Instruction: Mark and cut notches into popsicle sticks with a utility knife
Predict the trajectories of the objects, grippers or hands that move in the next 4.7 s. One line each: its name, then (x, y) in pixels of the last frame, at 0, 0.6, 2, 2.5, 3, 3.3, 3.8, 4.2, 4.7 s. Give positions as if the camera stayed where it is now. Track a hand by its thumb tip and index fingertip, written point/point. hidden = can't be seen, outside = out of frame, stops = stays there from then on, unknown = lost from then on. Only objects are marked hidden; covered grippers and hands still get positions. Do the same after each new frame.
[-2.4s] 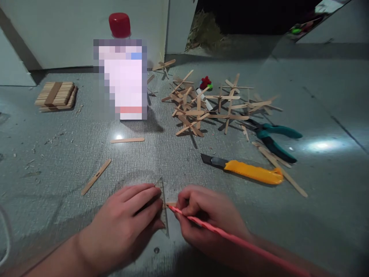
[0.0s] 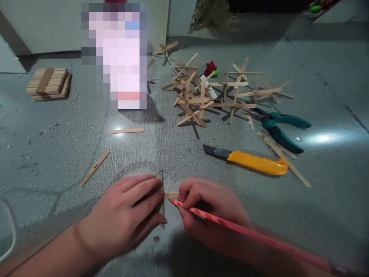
clear triangular ruler: (160, 197) (161, 198) (163, 195) (163, 195) (163, 195) (163, 196) (163, 196) (161, 195) (151, 187)
left hand: (165, 214)/(167, 195) (167, 219)/(167, 195) (167, 214)/(166, 193) (167, 214)/(166, 193) (165, 213)/(166, 193) (166, 214)/(166, 194) (166, 213)/(165, 194) (165, 213)/(165, 193) (153, 196)/(155, 191)

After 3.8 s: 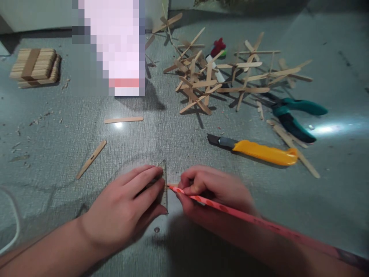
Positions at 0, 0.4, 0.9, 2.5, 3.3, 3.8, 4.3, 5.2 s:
red patterned pencil: (249, 219) (253, 220) (257, 222) (208, 184) (162, 162) stops
yellow utility knife: (254, 150) (254, 150) (254, 150) (254, 150) (254, 150) (232, 143) (255, 146) hidden
clear triangular ruler: (163, 188) (161, 187) (150, 180) (143, 179) stops
pencil-marked popsicle stick: (170, 186) (170, 186) (170, 186) (170, 186) (170, 186) (170, 186) (170, 186) (174, 196)
left hand: (166, 205)/(166, 186) (165, 205)/(165, 185) (152, 189)/(155, 184) outside outside/(221, 250) (155, 212)/(164, 201) (154, 205)/(156, 208) (154, 213)/(161, 197)
right hand: (181, 189)/(198, 205) (182, 192)/(200, 207) (185, 193)/(200, 207) (186, 161)/(183, 156) outside/(169, 226) (224, 142)/(227, 129) (284, 137)/(261, 128) unknown

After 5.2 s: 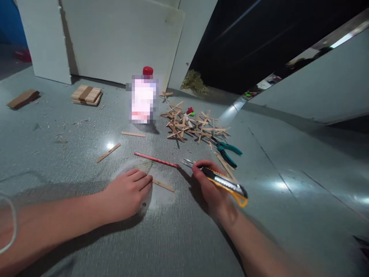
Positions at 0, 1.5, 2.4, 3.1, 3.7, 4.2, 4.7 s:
yellow utility knife: hidden (200, 198) (199, 200) (194, 204) (191, 206) (193, 207) (205, 198)
left hand: (147, 191)/(152, 185) (153, 197)/(159, 184) (152, 195)/(160, 183) (153, 197)/(161, 184) (160, 210)/(158, 186) (159, 210)/(158, 186) (158, 213)/(159, 186)

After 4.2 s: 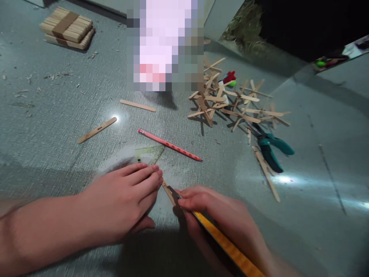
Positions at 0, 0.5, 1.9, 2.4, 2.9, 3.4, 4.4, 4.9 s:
yellow utility knife: (213, 233) (242, 230) (221, 233) (252, 238) (243, 237) (234, 235) (236, 234) (243, 233)
left hand: (159, 219)/(162, 184) (156, 223)/(162, 185) (160, 216)/(161, 187) (155, 181)/(155, 184) (161, 171)/(165, 180) (163, 174)/(168, 184) (170, 161)/(168, 162) (165, 148)/(173, 144)
right hand: (187, 205)/(181, 214) (196, 201)/(193, 202) (185, 201)/(182, 209) (199, 197)/(194, 200) (190, 200)/(190, 199) (187, 200)/(186, 202) (189, 200)/(187, 201) (191, 200)/(191, 200)

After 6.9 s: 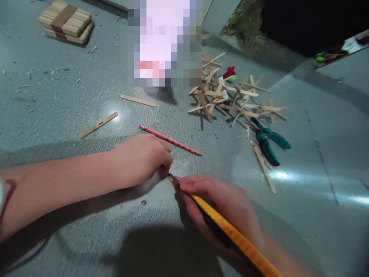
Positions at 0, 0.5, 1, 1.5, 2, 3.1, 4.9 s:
yellow utility knife: (219, 225) (222, 227) (224, 226) (233, 225) (231, 225) (213, 227) (215, 233)
right hand: (185, 195)/(183, 200) (186, 197)/(186, 199) (190, 196)/(189, 201) (192, 195)/(188, 199) (191, 193)/(186, 195) (184, 201)/(174, 196) (183, 204)/(172, 193)

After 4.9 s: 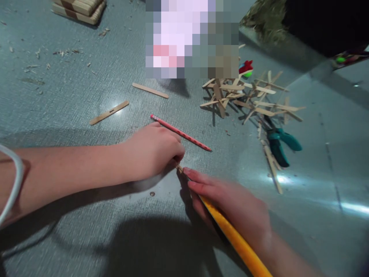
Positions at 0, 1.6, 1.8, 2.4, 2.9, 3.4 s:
yellow utility knife: (225, 227) hidden (307, 213) (305, 216) (268, 222) (257, 222)
pencil-marked popsicle stick: (180, 169) (186, 174) (202, 150) (185, 166) (186, 172) (184, 170)
left hand: (171, 160)/(172, 166) (181, 164)/(175, 165) (187, 157)/(215, 156) (180, 157)/(197, 161) (177, 159)/(178, 169) (180, 160)/(177, 170)

